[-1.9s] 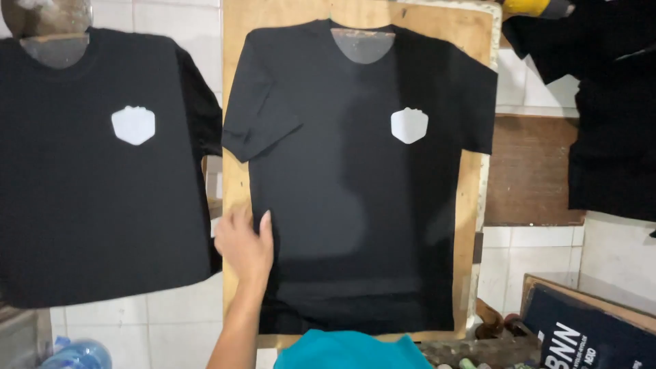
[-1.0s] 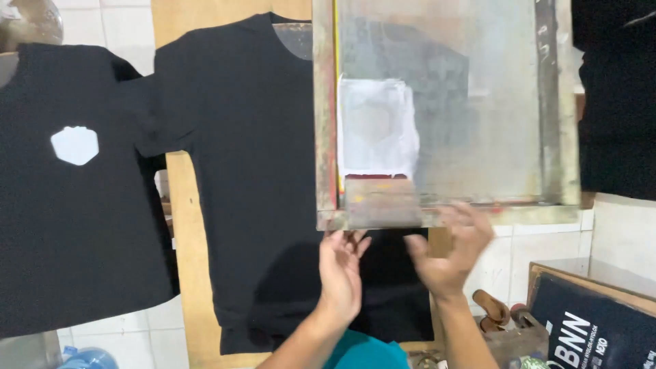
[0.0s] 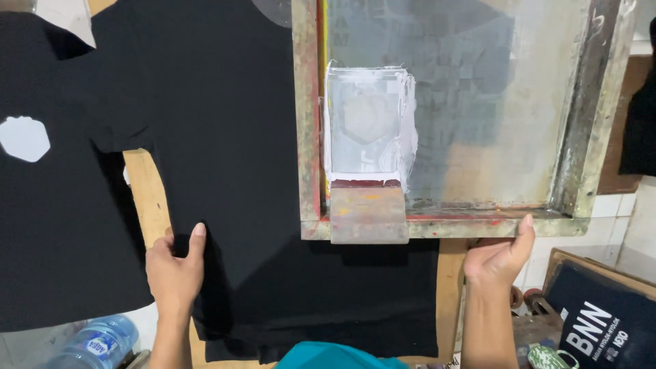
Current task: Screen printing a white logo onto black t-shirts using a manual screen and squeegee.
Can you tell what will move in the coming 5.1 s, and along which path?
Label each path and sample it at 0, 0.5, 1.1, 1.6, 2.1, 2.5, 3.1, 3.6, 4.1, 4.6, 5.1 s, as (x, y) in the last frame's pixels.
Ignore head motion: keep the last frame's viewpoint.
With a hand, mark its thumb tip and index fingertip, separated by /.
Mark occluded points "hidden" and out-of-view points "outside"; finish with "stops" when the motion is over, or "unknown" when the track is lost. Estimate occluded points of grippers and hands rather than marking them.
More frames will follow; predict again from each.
wooden screen printing frame: (456, 92) (458, 96) (456, 102) (457, 101) (457, 103) (445, 107) stops
left hand: (196, 227)/(181, 243) (189, 231)/(174, 246) (188, 233)/(167, 243) (189, 232)/(170, 243) (188, 233)/(168, 243) (196, 235)/(173, 247) (201, 237)/(173, 248) (199, 235)/(172, 245) stops
right hand: (527, 218)/(517, 204) (526, 217)/(513, 199) (527, 215)/(512, 200) (525, 214)/(514, 198) (528, 214)/(517, 202) (443, 271)/(462, 255) (412, 273)/(435, 266) (410, 274)/(432, 270) (408, 271)/(430, 275) (407, 272)/(430, 277) (409, 269)/(429, 272)

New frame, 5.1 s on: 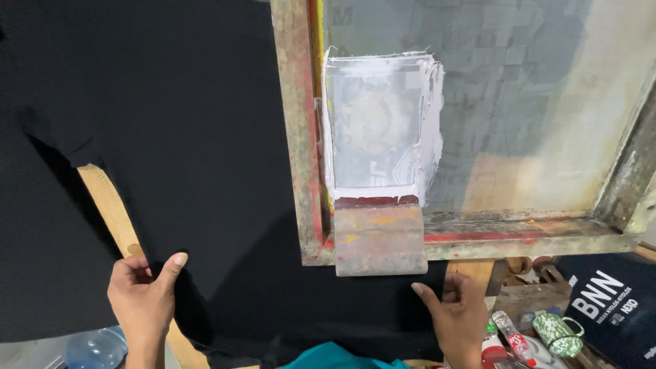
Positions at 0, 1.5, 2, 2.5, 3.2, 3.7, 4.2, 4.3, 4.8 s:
black t-shirt on a board: (282, 182) (258, 154) (268, 169) stops
wooden screen printing frame: (474, 97) (474, 97) (474, 97) (474, 97) (499, 54) (496, 60) (496, 63) (495, 68) (503, 61)
small squeegee: (379, 237) (379, 237) (379, 237) (379, 237) (368, 211) (366, 223) (372, 76) (376, 21) (368, 64)
left hand: (182, 254)/(152, 268) (183, 254)/(151, 260) (175, 263)/(143, 258) (178, 269)/(132, 256) (353, 263)/(295, 198) (358, 261)/(294, 199) (355, 263)/(292, 202) (354, 267)/(293, 204) (355, 259)/(293, 200)

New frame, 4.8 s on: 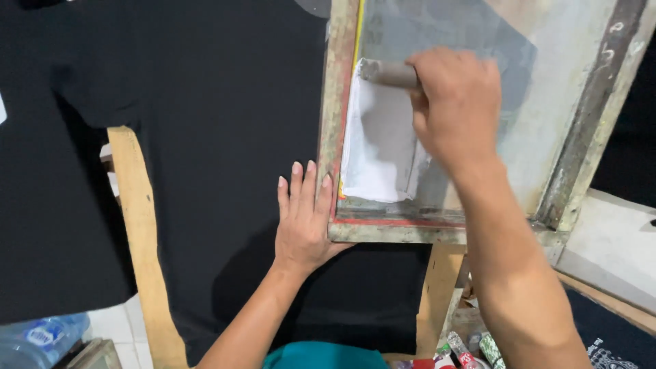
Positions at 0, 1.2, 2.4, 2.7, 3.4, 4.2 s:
black t-shirt on a board: (295, 151) (295, 151) (295, 151) (295, 151) (283, 176) (378, 294)
wooden screen printing frame: (477, 97) (474, 104) (451, 94) (447, 93) (435, 72) (423, 2)
small squeegee: (400, 74) (382, 197) (391, 225) stops
left hand: (369, 232)/(328, 173) (366, 234)/(328, 175) (323, 223)/(302, 199) (317, 208)/(314, 216) (304, 215)/(318, 237) (280, 246)/(294, 263)
right hand: (419, 98)/(411, 83) (404, 196)/(393, 183) (392, 274)/(406, 247) (412, 286)/(435, 260) (401, 268)/(405, 263) outside

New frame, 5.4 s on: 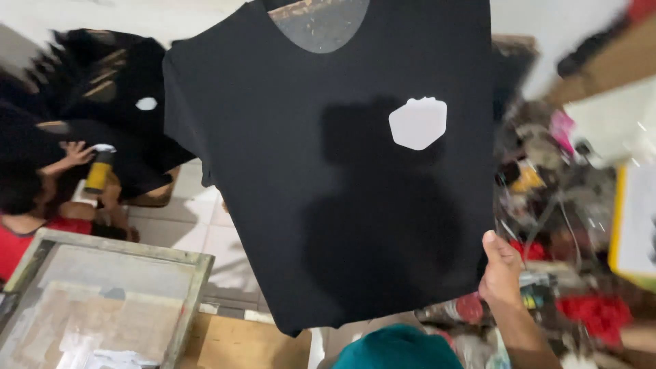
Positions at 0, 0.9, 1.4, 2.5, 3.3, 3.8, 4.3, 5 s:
black t-shirt on a board: (354, 164) (315, 109) (247, 71) (270, 66) (269, 69) (262, 63) (266, 60) (268, 61)
black t-shirt on a board: hidden (219, 72) (219, 72) (238, 67) (225, 72) (231, 80) (237, 80) (239, 79)
left hand: (163, 339)/(165, 325) (260, 144)/(262, 145) (225, 101)/(221, 101) (230, 51)/(224, 56) (210, 59)/(211, 61) (236, 73)/(231, 74) (241, 68)/(237, 69) (242, 67)/(234, 66)
right hand: (483, 224)/(474, 230) outside (299, 50)/(304, 53) (309, 70)/(297, 75) (305, 74)/(293, 76) (290, 68)/(285, 74) (295, 66)/(286, 73) (298, 65)/(290, 75)

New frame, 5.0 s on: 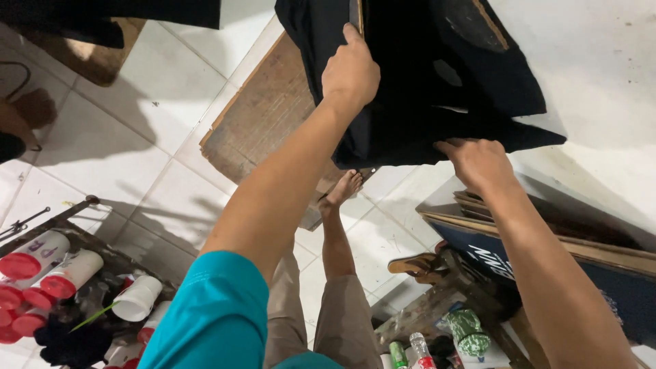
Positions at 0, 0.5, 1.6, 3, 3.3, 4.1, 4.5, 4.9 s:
black t-shirt on a board: (420, 138) (414, 139) (411, 136) (409, 149) (411, 147) (416, 135) (422, 134) (422, 142)
black t-shirt on a board: (330, 56) (329, 61) (338, 83) (336, 84) (339, 84) (318, 58) (330, 60) (324, 70)
left hand: (356, 68)/(342, 26) (376, 80)/(337, 65) (337, 150)/(340, 143) (343, 152)/(347, 149) (337, 148)/(338, 142) (343, 84)/(327, 65) (366, 79)/(339, 48) (351, 91)/(338, 71)
right hand: (469, 159)/(436, 144) (448, 160)/(424, 146) (378, 165)/(349, 155) (377, 185)/(348, 158) (377, 184)/(350, 155) (385, 168)/(349, 150) (458, 157)/(435, 135) (471, 151)/(448, 143)

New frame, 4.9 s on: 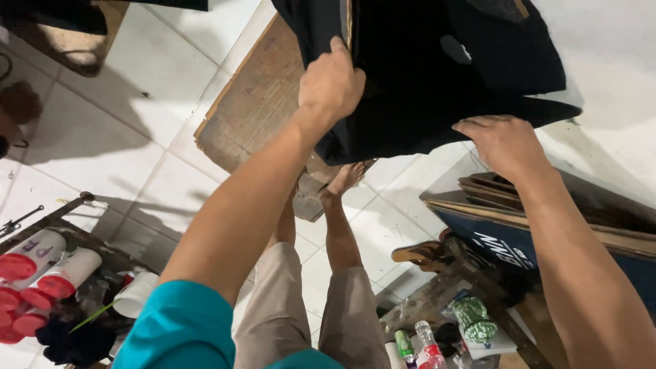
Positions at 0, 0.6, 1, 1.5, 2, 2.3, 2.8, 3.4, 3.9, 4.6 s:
black t-shirt on a board: (430, 125) (434, 127) (429, 128) (435, 131) (430, 132) (431, 135) (434, 128) (433, 130) (430, 130) (426, 141)
black t-shirt on a board: (323, 46) (331, 49) (334, 45) (336, 45) (337, 48) (340, 49) (336, 41) (339, 48) (334, 42) (320, 97)
left hand: (354, 68)/(339, 47) (362, 68)/(339, 36) (376, 66)/(344, 21) (373, 68)/(350, 16) (377, 67)/(348, 17) (390, 69)/(347, 18) (367, 56)/(361, 47) (368, 60)/(350, 25) (390, 57)/(343, 8) (269, 210)/(239, 168)
right hand: (484, 134)/(458, 126) (492, 140)/(468, 128) (475, 144)/(457, 122) (479, 146)/(457, 132) (477, 144)/(461, 124) (468, 151)/(454, 124) (462, 148)/(445, 131) (464, 146)/(445, 133) (464, 148)/(447, 125) (426, 263)/(437, 244)

